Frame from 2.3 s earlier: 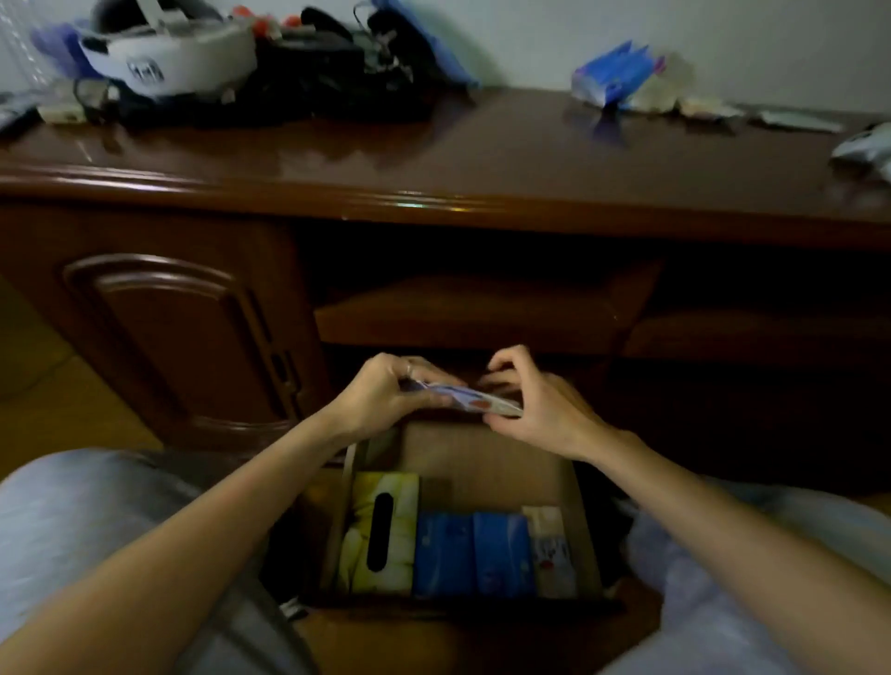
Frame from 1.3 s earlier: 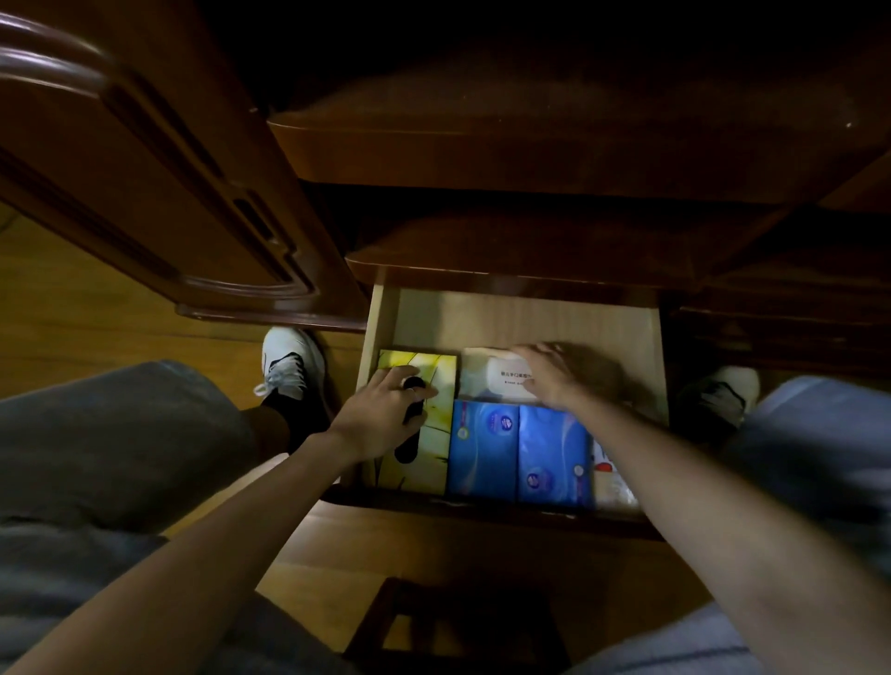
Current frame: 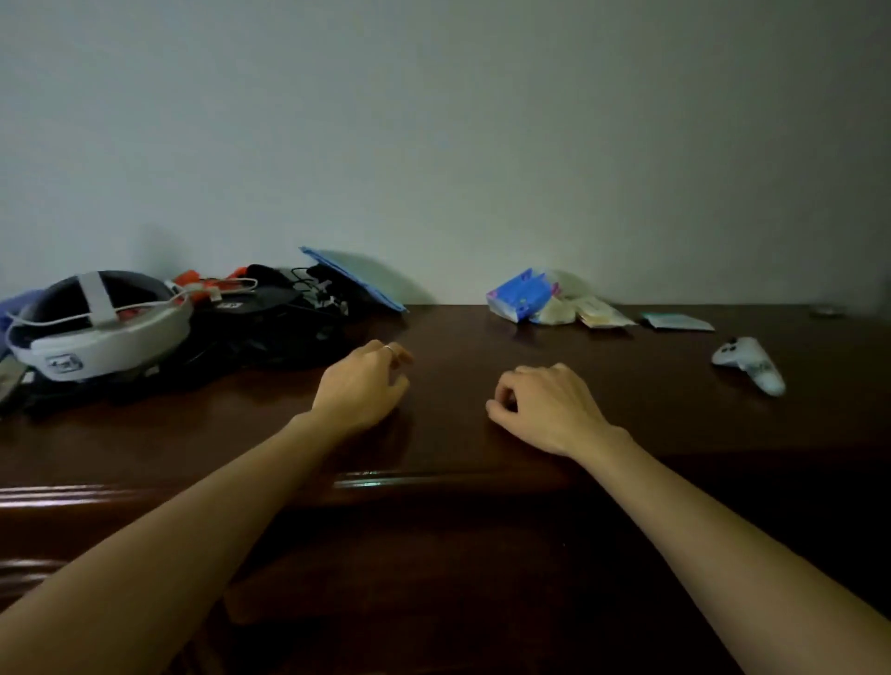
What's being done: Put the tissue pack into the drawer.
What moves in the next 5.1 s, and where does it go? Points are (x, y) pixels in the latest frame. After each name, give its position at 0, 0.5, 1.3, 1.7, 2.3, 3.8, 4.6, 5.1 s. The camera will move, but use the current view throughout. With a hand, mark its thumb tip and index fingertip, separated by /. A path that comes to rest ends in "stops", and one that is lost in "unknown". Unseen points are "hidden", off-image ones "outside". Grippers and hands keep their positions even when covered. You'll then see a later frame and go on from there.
cream and orange flat tissue pack: (601, 313) (601, 313) (601, 313) (578, 326) (598, 323) outside outside outside
small teal and white wipe packet: (677, 322) (677, 322) (677, 322) (677, 322) (677, 322) (492, 655) outside outside
blue and pink soft tissue pack: (522, 295) (522, 295) (486, 321) (476, 311) (484, 308) (406, 347) stops
left hand: (404, 373)/(409, 358) (419, 320)/(398, 287) (499, 328)/(480, 309) (498, 315)/(489, 280) (540, 319)/(523, 321) outside outside outside
right hand: (482, 402)/(495, 400) (505, 320)/(525, 286) (550, 306)/(557, 288) (576, 294)/(586, 298) (592, 311)/(627, 316) (520, 665)/(485, 608) outside outside

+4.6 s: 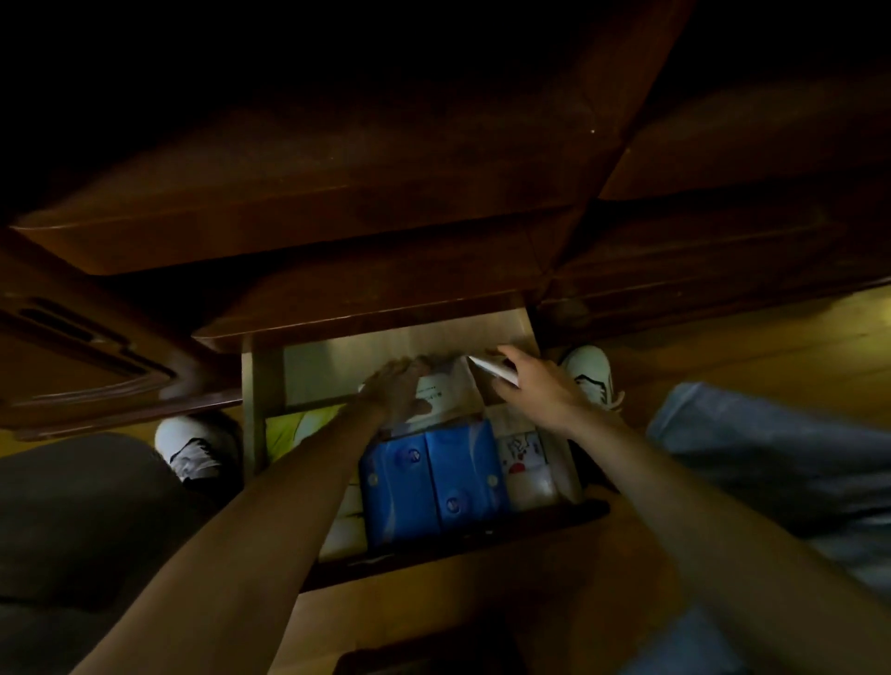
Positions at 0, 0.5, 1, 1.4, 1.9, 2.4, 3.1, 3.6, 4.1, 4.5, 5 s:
cream and orange flat tissue pack: (437, 395) (427, 408) (460, 398) stops
small teal and white wipe packet: (494, 369) (435, 366) (399, 408) (394, 408) (412, 411) stops
blue and pink soft tissue pack: outside outside outside outside outside outside outside outside (268, 481) (318, 521) (324, 567)
pale yellow soft tissue pack: outside outside outside outside outside outside outside outside (274, 394) (308, 440) (304, 480)
left hand: (434, 407)/(424, 368) (396, 416)/(419, 370) (359, 386)/(358, 387) (368, 403)/(360, 370) (11, 117)/(60, 100) outside outside outside (243, 441)/(240, 406) (280, 459)/(232, 428) (257, 439)/(275, 460)
right hand: (491, 376)/(493, 341) (443, 389)/(439, 340) (401, 396)/(387, 366) (404, 407)/(396, 363) (321, 93)/(282, 94) outside outside unknown

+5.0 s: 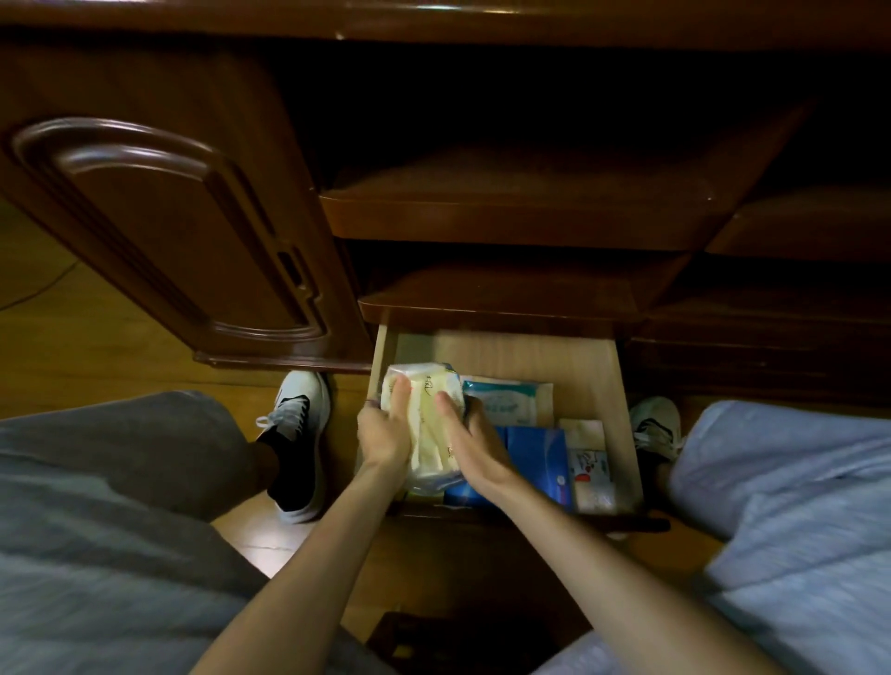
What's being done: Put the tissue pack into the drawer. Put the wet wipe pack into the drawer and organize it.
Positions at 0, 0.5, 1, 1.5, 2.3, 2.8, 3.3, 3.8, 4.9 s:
blue and pink soft tissue pack: (429, 484) (437, 503) (426, 478) (435, 390) hidden hidden hidden hidden hidden
pale yellow soft tissue pack: (425, 418) (433, 436) (424, 422) (439, 355) (416, 362) (420, 352) stops
large light blue wet wipe pack: outside outside outside outside outside outside outside outside (534, 16)
left hand: (399, 377)/(402, 400) (409, 362)/(392, 390) (394, 357)/(378, 361) (397, 381)/(379, 362) (405, 420)/(390, 375) (407, 382)/(386, 340) outside outside outside
right hand: (441, 392)/(439, 398) (451, 384)/(452, 407) (428, 420)/(432, 415) (440, 368)/(450, 375) (420, 360)/(449, 343) (433, 347)/(444, 358) (455, 36)/(442, 52) outside outside

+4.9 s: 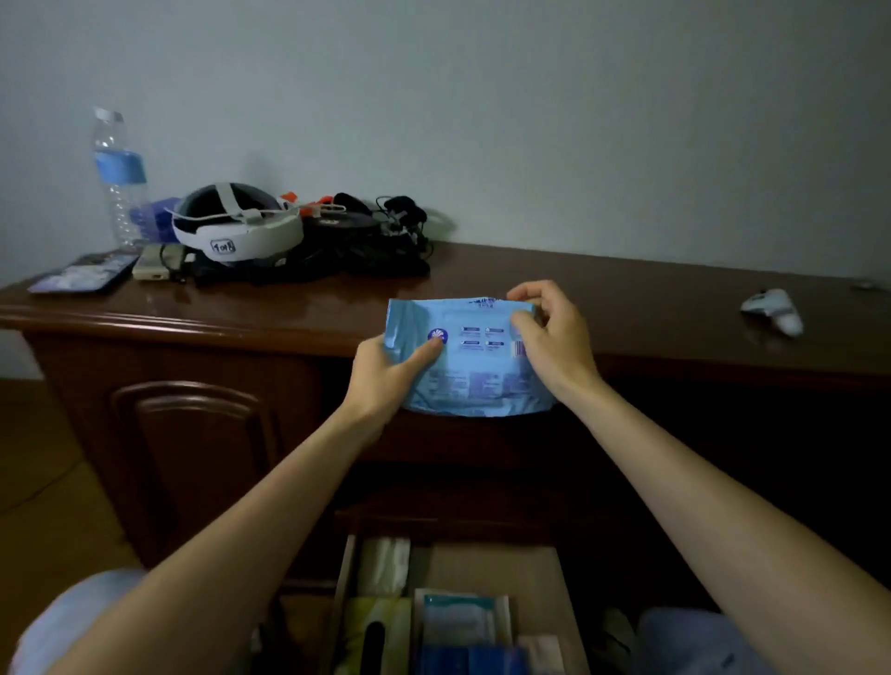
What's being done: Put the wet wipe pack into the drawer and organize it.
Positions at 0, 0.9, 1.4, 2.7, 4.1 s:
cream and orange flat tissue pack: (503, 617) (503, 617) (503, 617) (503, 617) (427, 531)
small teal and white wipe packet: (459, 621) (459, 621) (459, 621) (459, 621) (418, 568)
large light blue wet wipe pack: (469, 356) (465, 548) (464, 588) (470, 555) (480, 588)
left hand: (441, 342)/(432, 342) (404, 626)/(405, 603) (409, 628)/(408, 602) (437, 609)/(435, 590) (413, 580)/(390, 544)
right hand: (517, 317)/(511, 300) (509, 583)/(484, 545) (483, 637)/(460, 608) (516, 553)/(521, 559) (515, 613)/(514, 582)

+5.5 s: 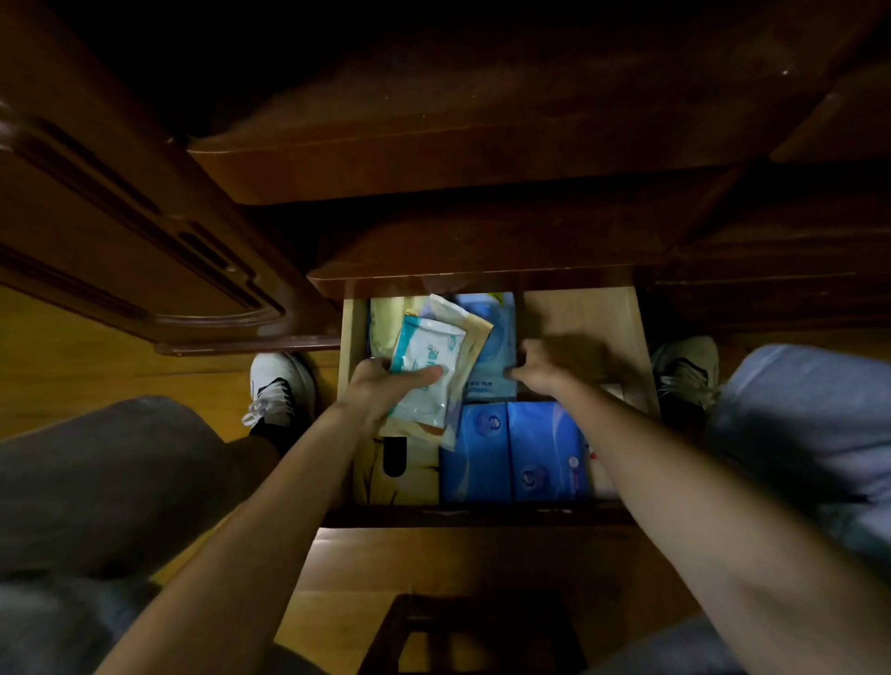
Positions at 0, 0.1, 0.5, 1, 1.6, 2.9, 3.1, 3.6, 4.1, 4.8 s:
cream and orange flat tissue pack: (468, 342) (475, 342) (477, 413) (474, 366) (471, 315) stops
small teal and white wipe packet: (426, 367) (434, 367) (483, 364) (463, 348) (465, 338) (466, 353) (466, 356) (461, 351) (386, 552) (386, 552)
large light blue wet wipe pack: (490, 344) (505, 321) stops
left hand: (441, 373)/(427, 369) (452, 368)/(436, 363) (496, 350)/(478, 345) (421, 346)/(412, 333) (469, 380)/(454, 328) (467, 378)/(448, 335) (466, 379)/(449, 345) (462, 378)/(451, 331) (453, 449)/(442, 394) (414, 506)/(411, 488)
right hand: (507, 375)/(514, 360) (513, 356)/(526, 346) (482, 334)/(476, 340) (470, 320)/(490, 317) (483, 323)/(489, 334) (490, 340)/(499, 357) (489, 356)/(498, 357) (492, 354)/(503, 355) (488, 420)/(500, 411) (523, 509)/(514, 484)

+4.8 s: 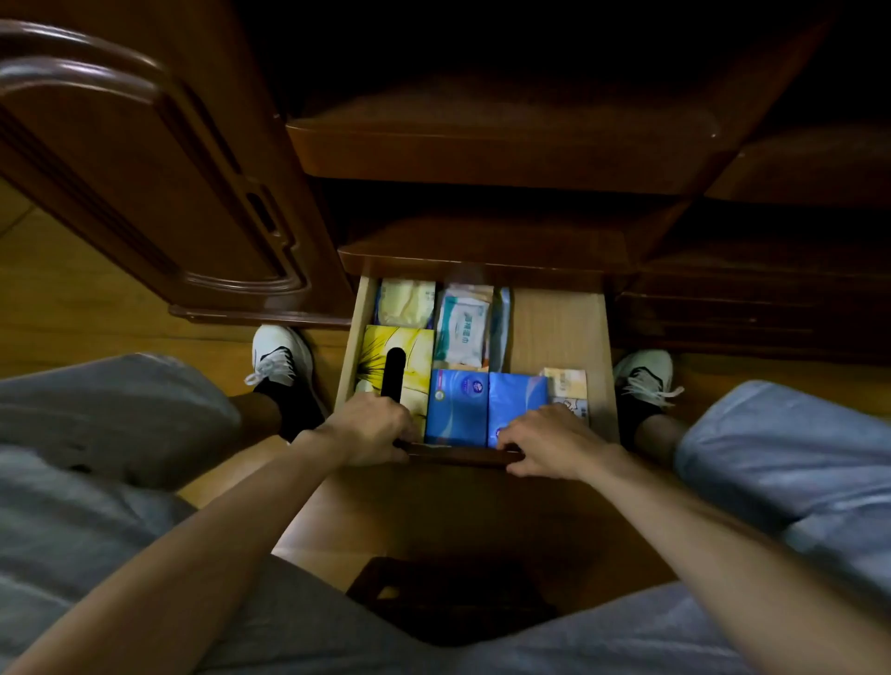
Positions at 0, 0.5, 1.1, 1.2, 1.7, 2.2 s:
wooden drawer: (480, 372) (481, 344) (481, 327) (484, 325) (484, 325) (478, 299)
left hand: (409, 451)/(408, 437) (418, 407)/(419, 391) (420, 397)/(342, 393) (423, 398)/(349, 391) (432, 376)/(351, 376) (439, 303)/(371, 286)
right hand: (502, 462)/(495, 443) (504, 419)/(497, 401) (519, 400)/(617, 393) (528, 392)/(619, 408) (521, 382)/(608, 394) (519, 301)/(595, 304)

